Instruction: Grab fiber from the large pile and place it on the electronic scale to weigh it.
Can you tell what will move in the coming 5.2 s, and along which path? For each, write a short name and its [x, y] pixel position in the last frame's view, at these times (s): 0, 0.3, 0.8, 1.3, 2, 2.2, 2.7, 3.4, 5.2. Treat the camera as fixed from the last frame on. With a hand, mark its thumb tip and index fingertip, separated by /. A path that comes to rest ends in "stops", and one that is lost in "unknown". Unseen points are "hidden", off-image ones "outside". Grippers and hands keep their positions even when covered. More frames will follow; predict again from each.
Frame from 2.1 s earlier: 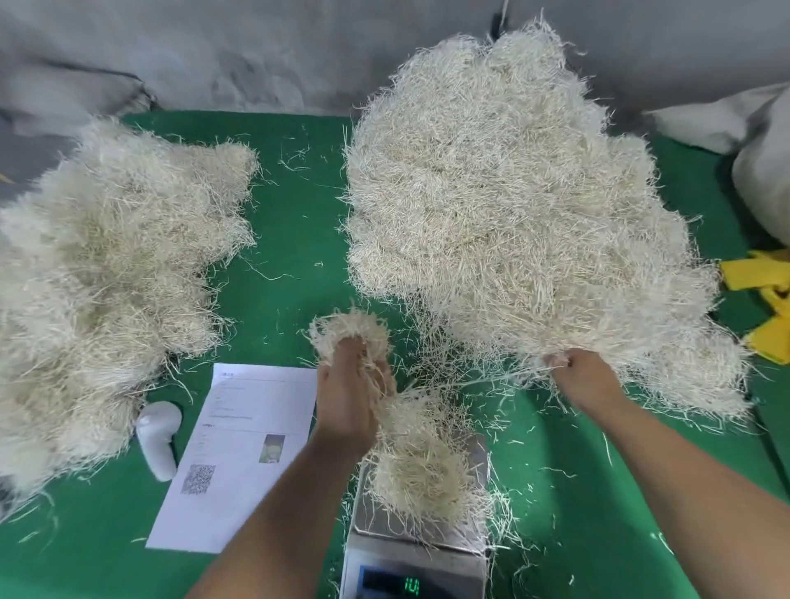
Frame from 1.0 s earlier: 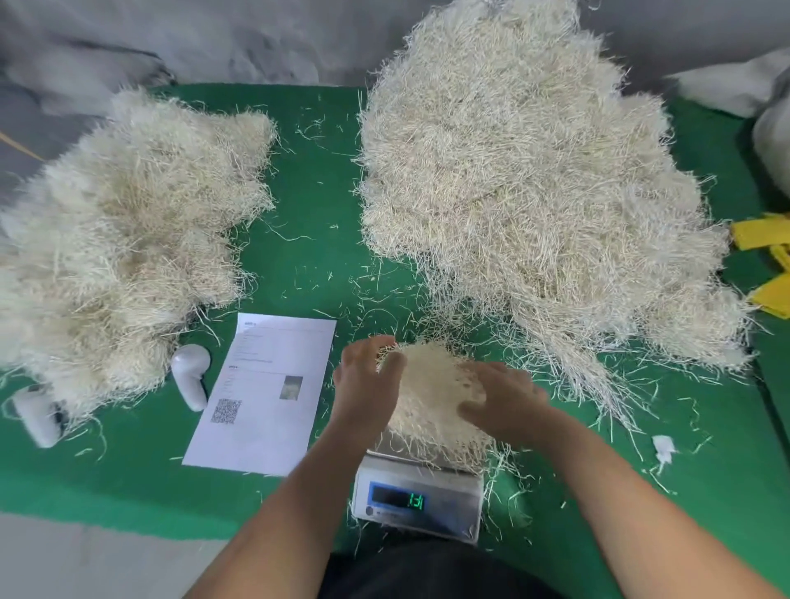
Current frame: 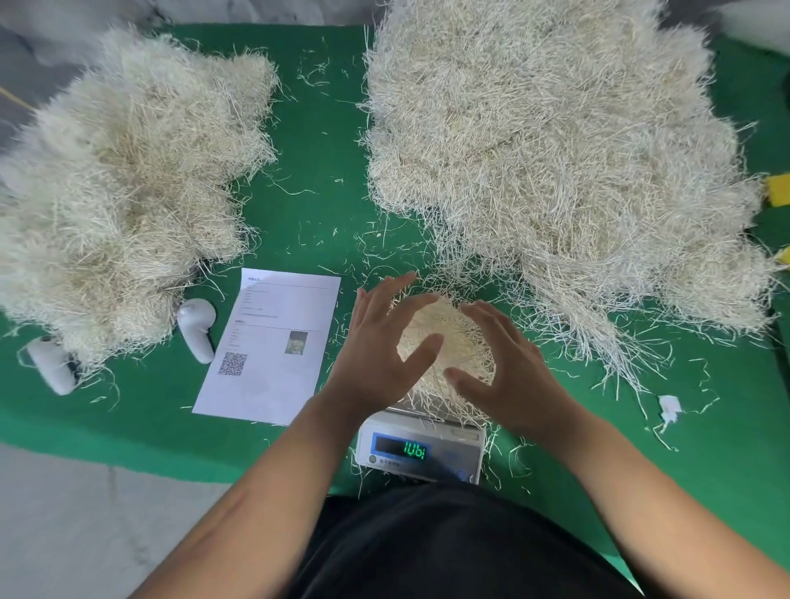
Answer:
first bundle of pale fiber: [442, 356] [439, 354] [439, 293] [464, 241] [494, 192] [488, 147] [503, 159] [508, 180] [496, 184]
left hand: [436, 332]/[435, 293] [432, 318]/[420, 282] [413, 264]/[431, 270] [473, 197]/[486, 232] [487, 145]/[519, 159] [494, 106]/[504, 91] [495, 117]/[483, 119] [521, 91]/[508, 83] [495, 62]/[503, 100]
right hand: [445, 372]/[463, 301] [442, 383]/[462, 317] [431, 295]/[463, 259] [454, 200]/[449, 219] [490, 129]/[464, 177] [483, 129]/[472, 98] [553, 85]/[546, 100] [553, 51]/[551, 93] [540, 93]/[507, 131]

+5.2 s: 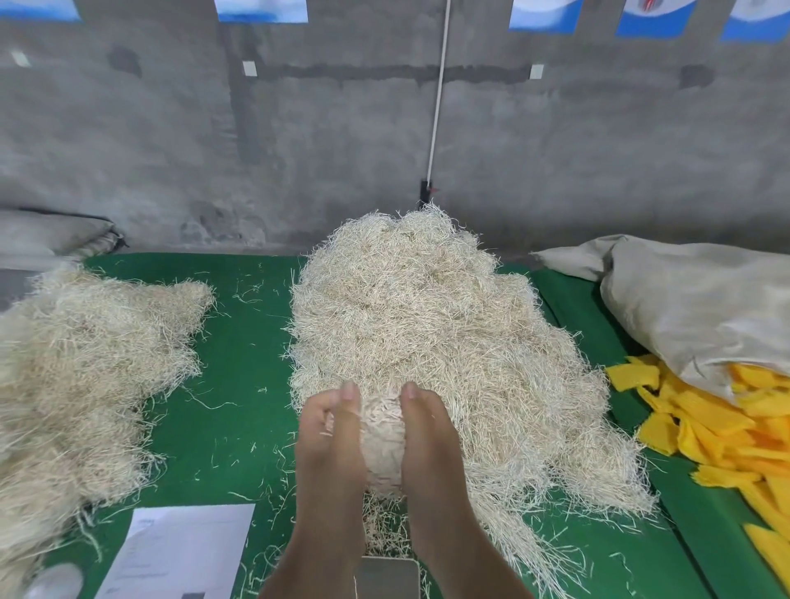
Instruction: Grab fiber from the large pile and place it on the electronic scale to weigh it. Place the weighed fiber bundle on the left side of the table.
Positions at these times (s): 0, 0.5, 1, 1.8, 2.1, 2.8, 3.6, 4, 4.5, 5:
first bundle of pale fiber: [381, 438] [379, 428] [378, 450] hidden hidden [243, 422] stops
second bundle of pale fiber: hidden hidden hidden hidden hidden hidden [430, 434] [420, 435] [396, 472] [370, 448]
right hand: [396, 388]/[378, 410] [346, 433]/[354, 377] [365, 431]/[358, 390] [325, 519]/[337, 455] [329, 499]/[335, 446] [489, 571]/[494, 525] [453, 465]/[461, 413] [406, 475]/[406, 482] [428, 469]/[396, 402] [438, 420]/[430, 399]

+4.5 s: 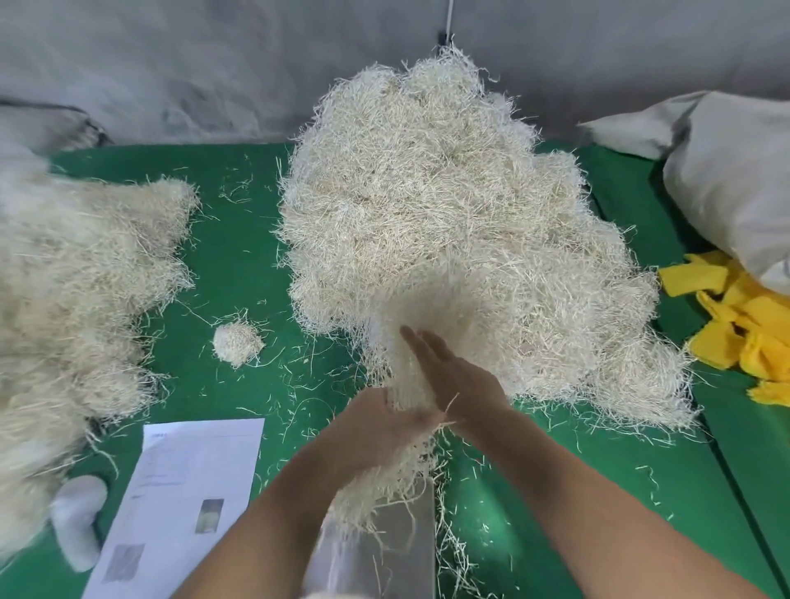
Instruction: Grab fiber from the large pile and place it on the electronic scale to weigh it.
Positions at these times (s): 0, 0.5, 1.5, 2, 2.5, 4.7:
second bundle of pale fiber: [407, 401] [376, 371] [424, 377] [415, 366] [408, 378] [410, 355]
left hand: [443, 409]/[429, 422] [375, 385]/[374, 410] [451, 423]/[420, 465] [412, 370]/[429, 348] [370, 351]/[399, 369] [422, 364]/[413, 385]
right hand: [444, 391]/[407, 322] [457, 337]/[448, 314] [487, 339]/[478, 329] [446, 365]/[464, 320] [421, 381]/[403, 364] [424, 349]/[418, 354]

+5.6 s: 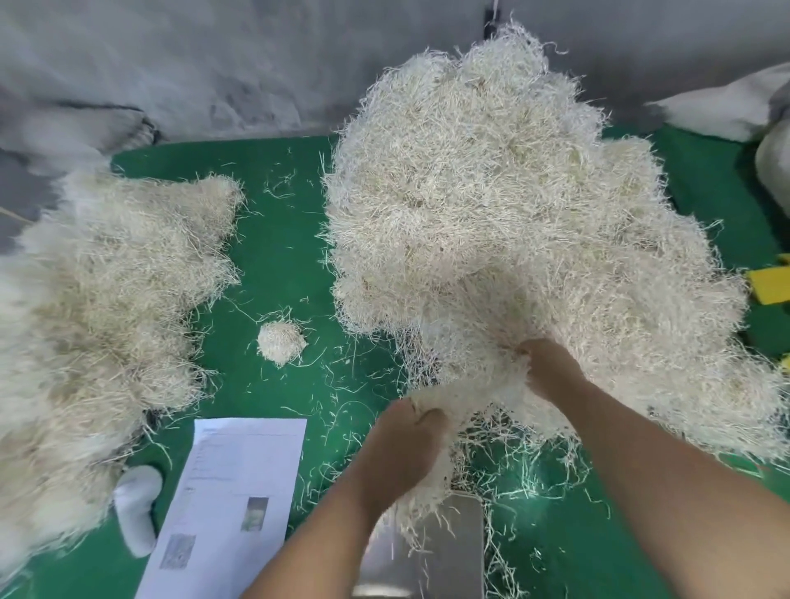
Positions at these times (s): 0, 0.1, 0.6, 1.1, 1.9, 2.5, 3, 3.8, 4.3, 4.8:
second bundle of pale fiber: [447, 408] [414, 428] [375, 437] [415, 464] [415, 541] [415, 558] stops
left hand: [440, 422]/[437, 447] [402, 427]/[404, 456] [361, 419]/[374, 433] [375, 430]/[443, 449] [377, 501]/[366, 482] [383, 577]/[370, 506] [367, 583]/[360, 520] [452, 590]/[454, 555] [458, 475]/[456, 467] [470, 432]/[460, 460]
right hand: [538, 378]/[526, 357] [558, 369]/[554, 367] [531, 461]/[513, 375] [411, 573]/[426, 428] [447, 524]/[453, 509] [404, 597]/[413, 507] [489, 559]/[464, 519] [435, 585]/[446, 593] [501, 460]/[495, 469] [493, 439]/[485, 373]

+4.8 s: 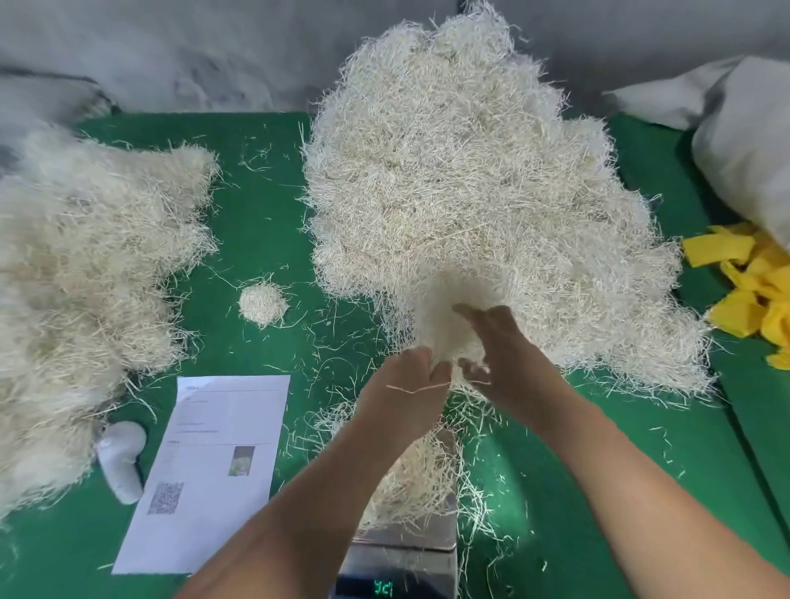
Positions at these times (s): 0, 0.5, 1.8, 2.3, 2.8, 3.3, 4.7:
left hand: [444, 360]/[435, 383] [351, 317]/[355, 342] [376, 325]/[415, 282] [293, 350]/[312, 331] [394, 376]/[382, 352] [370, 415]/[404, 416] [380, 456]/[369, 394]
right hand: [463, 367]/[457, 309] [544, 320]/[532, 316] [482, 273]/[473, 271] [510, 328]/[517, 290] [414, 398]/[403, 342] [380, 434]/[369, 424] [401, 468]/[410, 387]

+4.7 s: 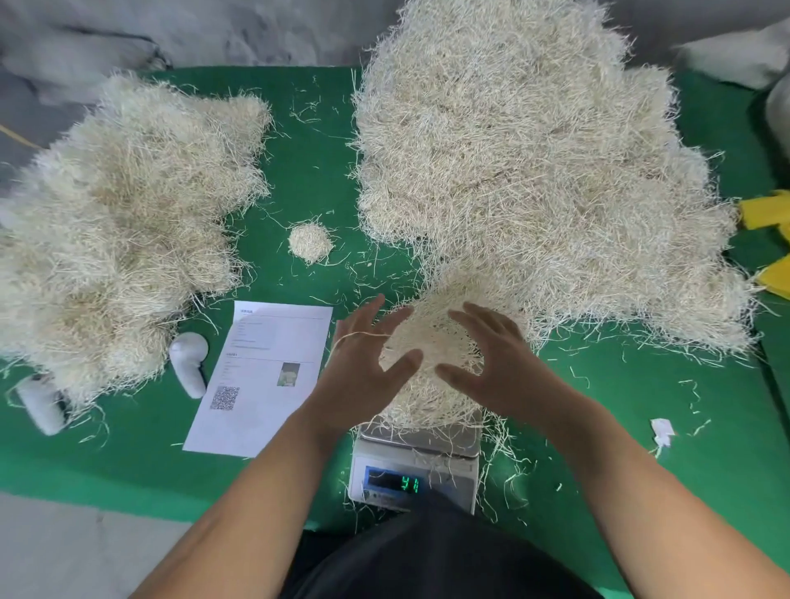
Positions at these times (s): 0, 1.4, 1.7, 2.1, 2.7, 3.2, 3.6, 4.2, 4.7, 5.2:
second bundle of pale fiber: [430, 364] [414, 295] [427, 264] [414, 246] [391, 249] [376, 230] [390, 203] [395, 210] [475, 192] [390, 186]
left hand: [421, 352]/[413, 303] [397, 289]/[423, 292] [399, 220]/[404, 211] [395, 198]/[441, 240] [409, 230]/[437, 246] [385, 205]/[405, 212] [392, 160]/[428, 172] [416, 175]/[437, 206] [345, 141]/[389, 174] [394, 146]/[421, 153]
right hand: [438, 369]/[449, 304] [381, 305]/[400, 283] [453, 240]/[443, 267] [404, 196]/[439, 173] [409, 165]/[412, 235] [371, 200]/[406, 175] [403, 146]/[384, 187] [395, 170]/[401, 151] [496, 142]/[486, 134] [406, 123]/[393, 157]

